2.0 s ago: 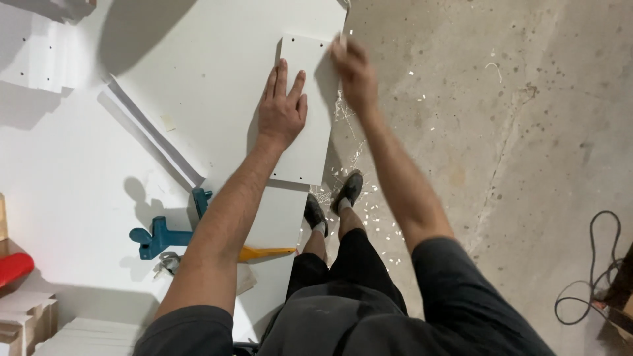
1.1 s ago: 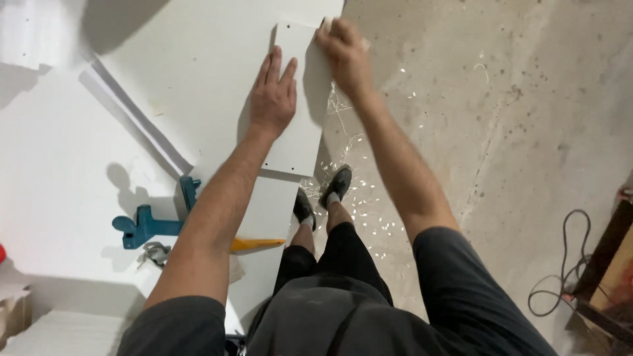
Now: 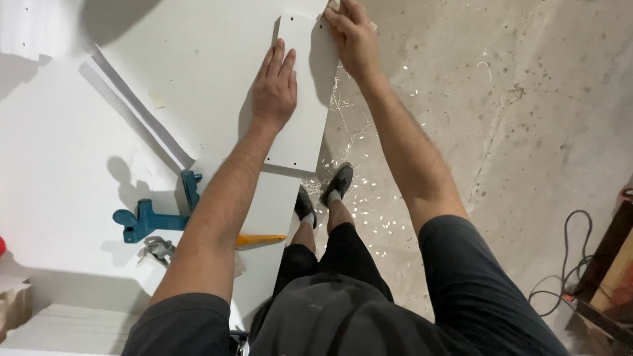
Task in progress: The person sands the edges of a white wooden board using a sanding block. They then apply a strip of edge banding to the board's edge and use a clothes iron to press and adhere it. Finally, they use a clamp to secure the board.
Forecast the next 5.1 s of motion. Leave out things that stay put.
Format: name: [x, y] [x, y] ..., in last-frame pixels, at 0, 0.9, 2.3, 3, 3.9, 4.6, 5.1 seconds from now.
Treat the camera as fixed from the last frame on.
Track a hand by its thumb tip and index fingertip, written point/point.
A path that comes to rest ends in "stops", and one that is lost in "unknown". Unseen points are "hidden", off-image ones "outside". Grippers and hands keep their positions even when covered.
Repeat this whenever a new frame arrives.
white board with drilled holes: [302, 94] [304, 97] [275, 82] [274, 73] [269, 81] [259, 81] [259, 92]
wooden sanding block with sandpaper: [336, 8] [280, 214] [265, 216] [265, 216] [265, 216] [265, 216] [260, 204]
left hand: [292, 71]/[292, 49] [292, 73]/[292, 51] [270, 147]/[263, 151] [276, 102]/[268, 101] [262, 148]/[246, 152] [253, 172]/[257, 175] [265, 188]/[255, 213]
right hand: [327, 24]/[326, 22] [282, 221]/[274, 214] [292, 1]/outside [283, 52]/[275, 49] [288, 4]/[266, 3] outside outside

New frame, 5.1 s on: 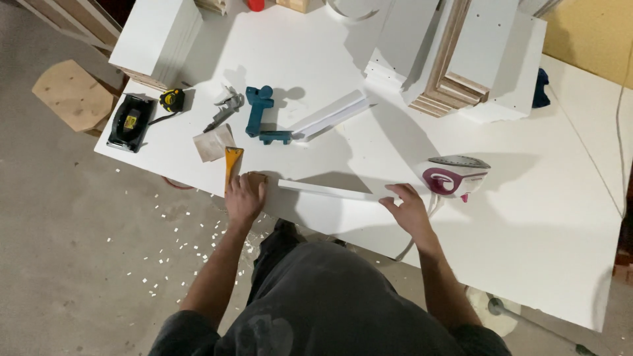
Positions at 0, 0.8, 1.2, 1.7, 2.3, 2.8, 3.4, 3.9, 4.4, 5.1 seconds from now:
white board with drilled holes: [331, 192] [325, 191] [348, 193] [343, 192] [342, 192] [343, 192] [344, 189] [305, 202] [318, 199] [321, 193]
wooden sanding block with sandpaper: [253, 180] [356, 202] [443, 193] [404, 198] [403, 198] [402, 198] [421, 206] [428, 215] [419, 214] [387, 209]
left hand: [264, 185]/[246, 175] [347, 187]/[365, 194] [371, 209]/[368, 192] [368, 203]/[362, 196] [370, 202]/[362, 195] [370, 202]/[361, 196] [340, 193]/[336, 190] [311, 202]/[310, 196] [324, 196]/[318, 193] [332, 200]/[325, 187]
right hand: [382, 200]/[387, 186] [370, 205]/[361, 163] [433, 202]/[448, 185] [401, 205]/[407, 195] [400, 204]/[405, 194] [401, 203]/[406, 194] [423, 208]/[426, 199] [429, 218]/[432, 209] [421, 217]/[423, 207] [388, 215]/[391, 205]

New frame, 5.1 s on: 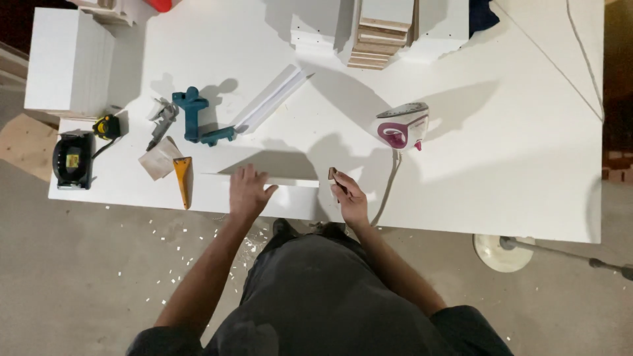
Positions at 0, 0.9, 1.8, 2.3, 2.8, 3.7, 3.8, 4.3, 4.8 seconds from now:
left hand: [277, 186]/[267, 174] [297, 185]/[288, 179] [295, 183]/[288, 179] [295, 184]/[287, 178] [294, 182]/[289, 179] [274, 183]/[261, 174] [248, 180]/[232, 168] [199, 170]/[198, 168] [198, 170]/[194, 172]
right hand: [335, 186]/[336, 174] [324, 184]/[328, 175] [322, 181]/[325, 171] [330, 179]/[332, 174] [314, 185]/[322, 183] [311, 183]/[316, 174] [312, 182]/[318, 173] [314, 179]/[322, 174] [313, 179]/[321, 179]

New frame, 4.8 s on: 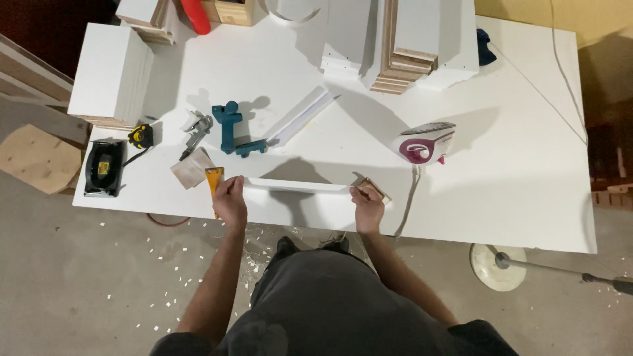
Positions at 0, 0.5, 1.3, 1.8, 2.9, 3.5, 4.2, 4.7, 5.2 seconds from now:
white board with drilled holes: [298, 187] [303, 188] [303, 185] [294, 192] [501, 101] [471, 20] [463, 21] stops
plain white board: [139, 10] [139, 10] [139, 10] [139, 10] [139, 10] [139, 10] [139, 10] [139, 10] outside
left hand: [241, 178]/[236, 179] [255, 183]/[250, 180] [262, 185]/[249, 176] [237, 178]/[232, 181] [338, 146]/[337, 142] [339, 208]/[337, 218] [321, 206]/[318, 214] [200, 77]/[188, 71] [163, 11]/outside
right hand: [350, 187]/[356, 188] [356, 190]/[358, 193] [336, 190]/[342, 183] [347, 174]/[359, 161] [521, 149]/[546, 139] [490, 29]/[487, 21] [519, 19]/[511, 21] [336, 174]/[339, 180] [307, 174]/[312, 179]

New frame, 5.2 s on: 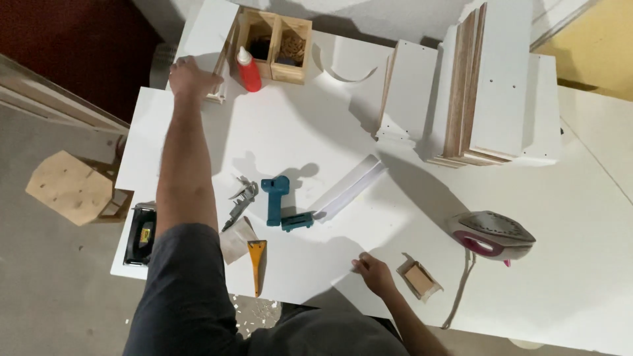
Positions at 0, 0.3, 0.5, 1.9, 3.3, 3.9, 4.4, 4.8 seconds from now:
yellow scraper: [257, 263] [257, 263] [257, 263] [257, 263] [260, 258] [319, 269] [346, 274] [319, 260]
plain white board: [209, 38] [207, 35] [202, 34] [396, 257] [354, 285] [340, 286] [347, 291] [346, 289]
left hand: [219, 80]/[190, 61] [214, 74]/[185, 58] [211, 74]/[182, 57] [424, 261]/[403, 214] [279, 282]/[269, 277] [337, 302]/[328, 300] [377, 309]/[370, 302] [378, 309]/[370, 304]
right hand: [355, 262]/[358, 264] [353, 261]/[357, 262] [352, 263]/[361, 266] [417, 273]/[409, 255] [357, 283]/[357, 260] [339, 297]/[342, 266] [349, 291]/[342, 277] [321, 275]/[315, 263]

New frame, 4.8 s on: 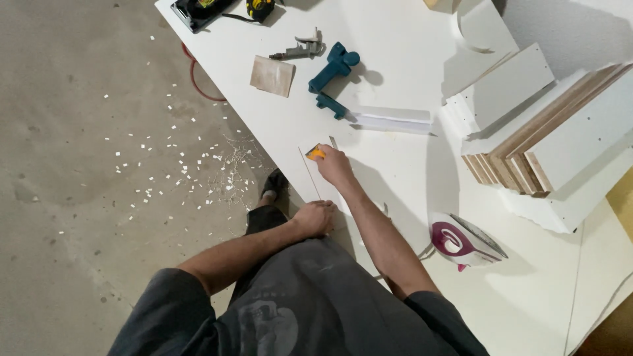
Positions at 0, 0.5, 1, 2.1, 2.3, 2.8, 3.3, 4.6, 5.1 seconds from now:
yellow scraper: [318, 154] [318, 154] [320, 153] [319, 151] [320, 152] [330, 168] [325, 161] [347, 189] [255, 118]
left hand: [334, 223]/[330, 216] [334, 223]/[329, 218] [331, 222]/[329, 214] [332, 221]/[326, 217] [333, 219]/[329, 215] [333, 218]/[328, 215] [335, 218]/[331, 214] [251, 144]/[247, 146] [268, 130]/[256, 118]
right hand: [316, 157]/[318, 147] [317, 157]/[319, 147] [315, 156]/[310, 149] [314, 153]/[308, 147] [316, 153]/[310, 147] [323, 170]/[317, 165] [319, 163]/[314, 157] [342, 187]/[341, 189] [336, 196]/[350, 180]

